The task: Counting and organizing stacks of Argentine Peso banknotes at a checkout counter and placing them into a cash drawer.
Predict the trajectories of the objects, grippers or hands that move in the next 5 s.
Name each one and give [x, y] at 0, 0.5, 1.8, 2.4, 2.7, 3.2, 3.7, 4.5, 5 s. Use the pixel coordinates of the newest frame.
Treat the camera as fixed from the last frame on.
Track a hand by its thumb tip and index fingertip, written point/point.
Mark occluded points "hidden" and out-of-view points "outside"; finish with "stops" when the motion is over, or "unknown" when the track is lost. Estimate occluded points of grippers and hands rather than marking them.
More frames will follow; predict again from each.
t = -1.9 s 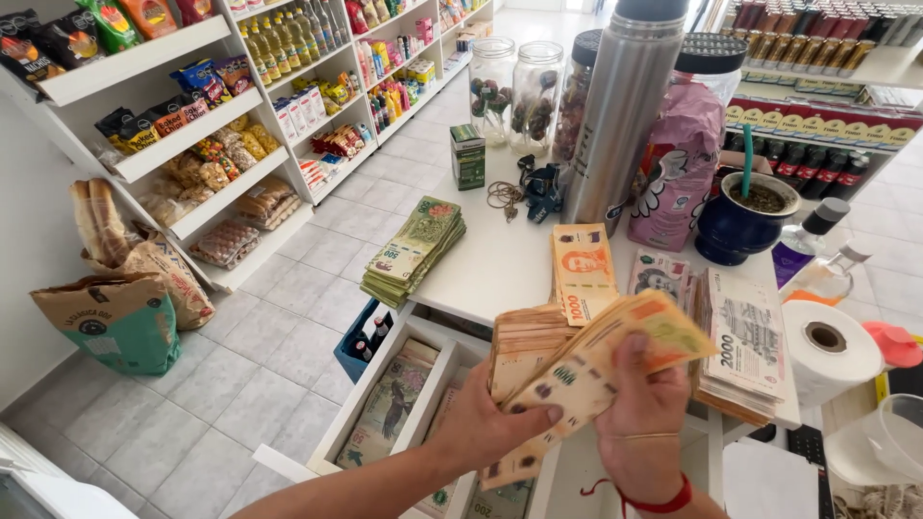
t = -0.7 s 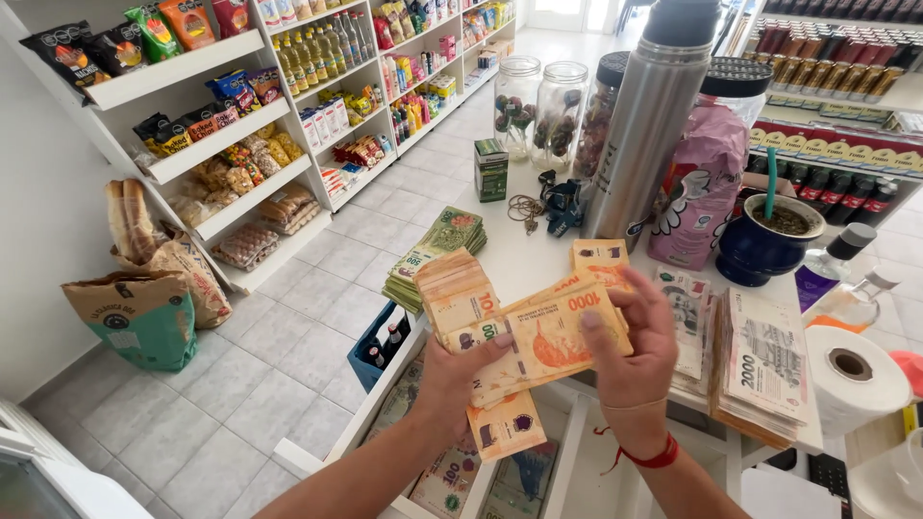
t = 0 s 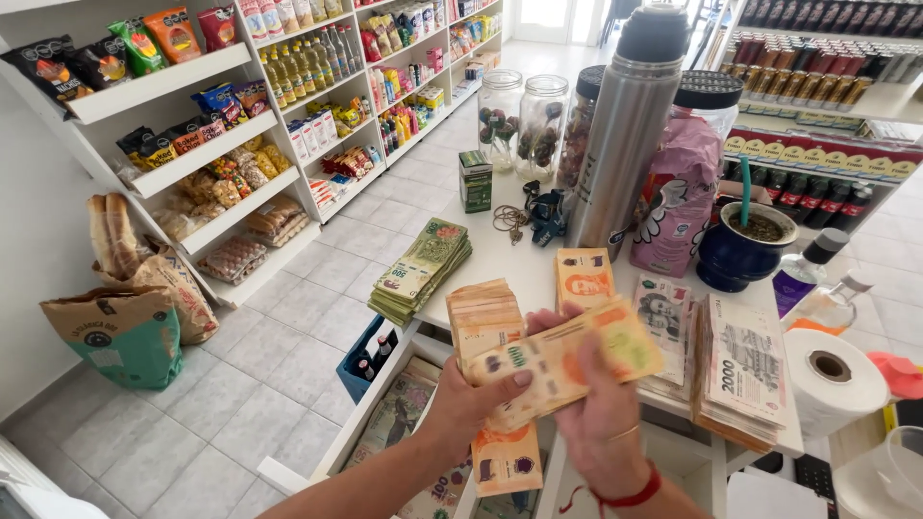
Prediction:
thick wad of orange 1000-peso notes: [490, 343] [487, 352] [478, 344] [491, 356] [504, 364] [508, 371] [506, 299] [547, 279] [529, 279]
bundle of orange 1000-peso notes: [565, 360] [573, 403] [588, 392] [553, 403] [545, 421] [552, 420] [587, 290] [594, 307] [596, 309]
left hand: [528, 379]/[504, 350] [533, 370]/[524, 354] [503, 340]/[495, 319] [531, 392]/[515, 347] [530, 434]/[517, 335] [546, 399]/[533, 367] [513, 274]/[524, 291] [564, 250]/[571, 260] [544, 249]/[554, 255]
right hand: [591, 338]/[569, 308] [546, 373]/[537, 362] [568, 380]/[588, 370] [534, 389]/[531, 388] [525, 419]/[514, 420] [533, 392]/[541, 371] [595, 263]/[633, 241] [594, 254]/[602, 279] [626, 275]/[644, 296]

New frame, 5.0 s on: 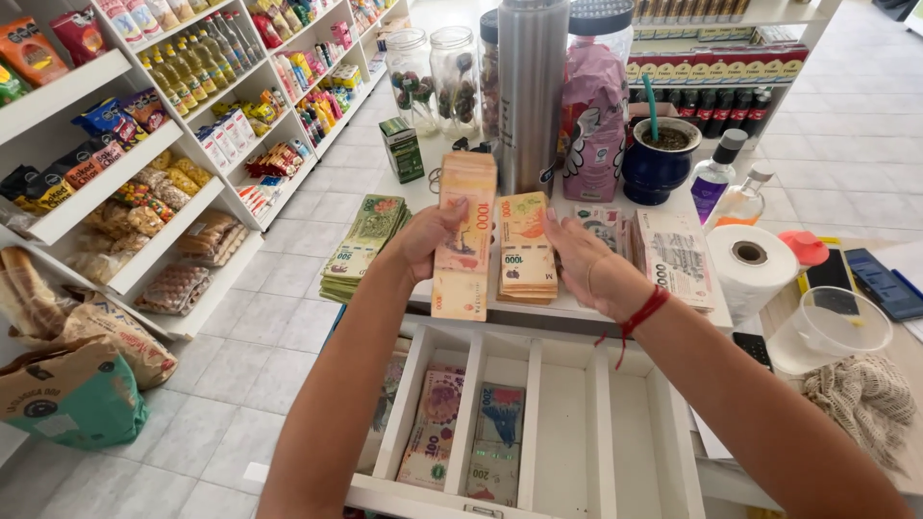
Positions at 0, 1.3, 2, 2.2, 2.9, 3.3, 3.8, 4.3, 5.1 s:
thick wad of orange 1000-peso notes: [464, 234] [453, 278] [481, 283] [474, 294] [467, 285] [472, 288] [471, 288] [450, 277] [423, 265]
small bunch of orange 1000-peso notes: hidden [552, 313] [540, 327] [548, 334] [554, 338] [552, 343] [546, 355] [571, 344] [592, 329]
left hand: [471, 201]/[483, 206] [490, 288]/[487, 272] [527, 312]/[516, 288] [491, 284]/[504, 270] [497, 290]/[492, 280] [490, 289]/[494, 320] [515, 313]/[504, 301] [491, 292]/[470, 285] [458, 264]/[453, 261]
right hand: [546, 206]/[570, 225] [582, 264]/[594, 292] [533, 319]/[546, 295] [555, 307]/[555, 298] [565, 301]/[559, 288] [570, 300]/[560, 298] [553, 312]/[547, 316] [575, 301]/[569, 306] [652, 281]/[642, 288]

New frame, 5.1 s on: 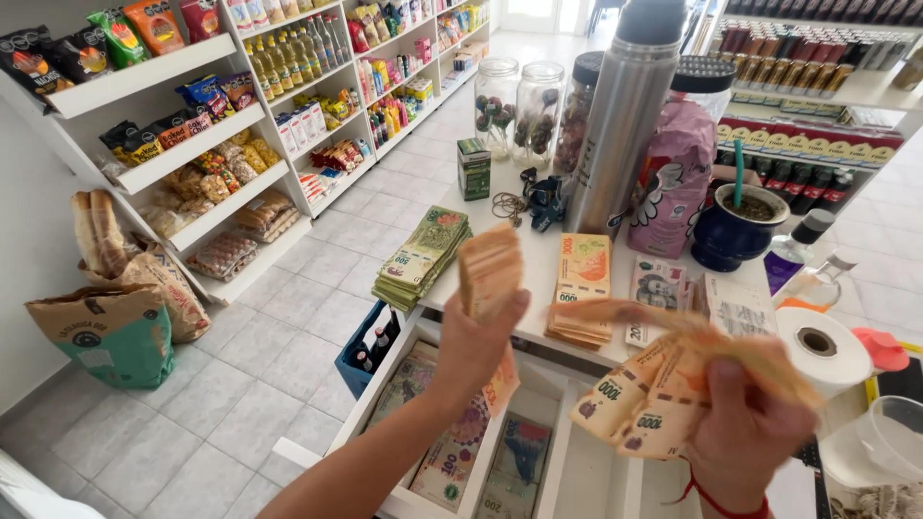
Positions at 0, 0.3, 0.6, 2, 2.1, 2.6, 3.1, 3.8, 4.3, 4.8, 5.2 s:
thick wad of orange 1000-peso notes: [490, 288] [501, 305] [489, 302] [503, 334] [504, 337] [492, 310] [497, 302] [502, 329] [483, 294] [511, 301] [494, 321]
small bunch of orange 1000-peso notes: [666, 392] [575, 414] [643, 443] [576, 282] [572, 283] [577, 265] [577, 265] [577, 265] [577, 265] [577, 265] hidden
few orange 1000-peso notes: hidden hidden hidden hidden hidden [552, 367] [563, 367] [682, 346] [536, 317] [574, 350] [593, 265]
left hand: [528, 295]/[519, 290] [549, 326]/[552, 323] [544, 328]/[528, 305] [508, 295]/[493, 306] [513, 297]/[496, 305] [515, 300]/[501, 301] [526, 306]/[526, 306] [526, 299]/[506, 307] [536, 321]/[525, 297] [549, 321]/[552, 309] [494, 291]/[507, 288]
right hand: [728, 354]/[716, 358] [600, 423]/[585, 394] [664, 402]/[673, 361] [587, 257]/[607, 210] [578, 259]/[586, 235] [562, 312]/[564, 304] [583, 313]/[582, 304] [732, 373]/[743, 400] [622, 325]/[643, 281] [578, 324]/[584, 295] [609, 228]/[633, 198]

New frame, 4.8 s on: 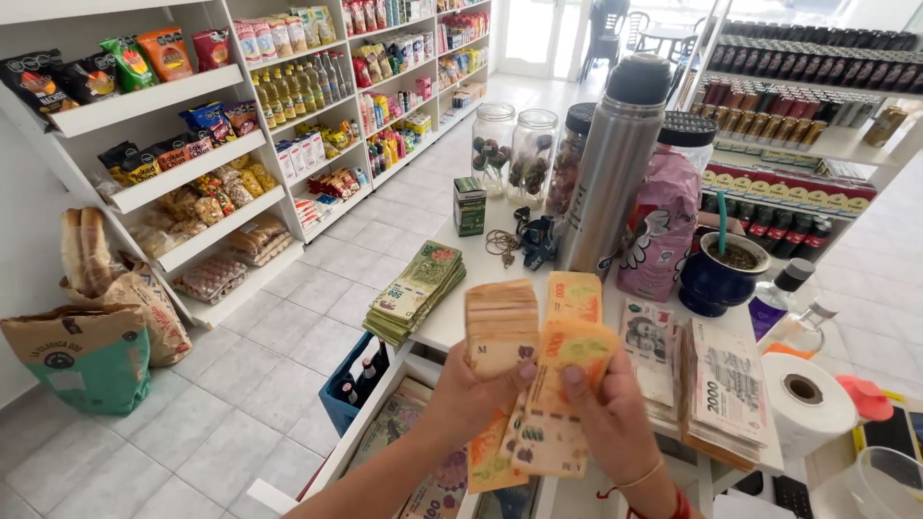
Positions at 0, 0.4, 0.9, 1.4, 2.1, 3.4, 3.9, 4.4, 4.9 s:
thick wad of orange 1000-peso notes: [502, 346] [484, 364] [470, 339] [470, 337] [474, 326] [491, 344] [480, 333] [476, 356] [522, 315]
few orange 1000-peso notes: [562, 396] [582, 310] [569, 300] [569, 300] [569, 300] [569, 300] [569, 300] hidden hidden
small bunch of orange 1000-peso notes: hidden hidden [495, 401] [549, 392] [525, 403] [546, 335] [547, 361] [607, 339] [580, 323]
left hand: [539, 368]/[542, 354] [485, 334]/[498, 331] [518, 358]/[490, 345] [522, 347]/[497, 336] [503, 343]/[468, 338] [533, 375]/[530, 346] [516, 376]/[499, 340] [504, 342]/[502, 337] [540, 287]/[536, 297]
right hand: [567, 370]/[573, 340] [598, 274]/[621, 246] [504, 358]/[531, 337] [564, 323]/[560, 320] [554, 336]/[549, 347] [613, 298]/[629, 281] [595, 353]/[584, 298] [621, 298]/[627, 266] [586, 318]/[612, 282]

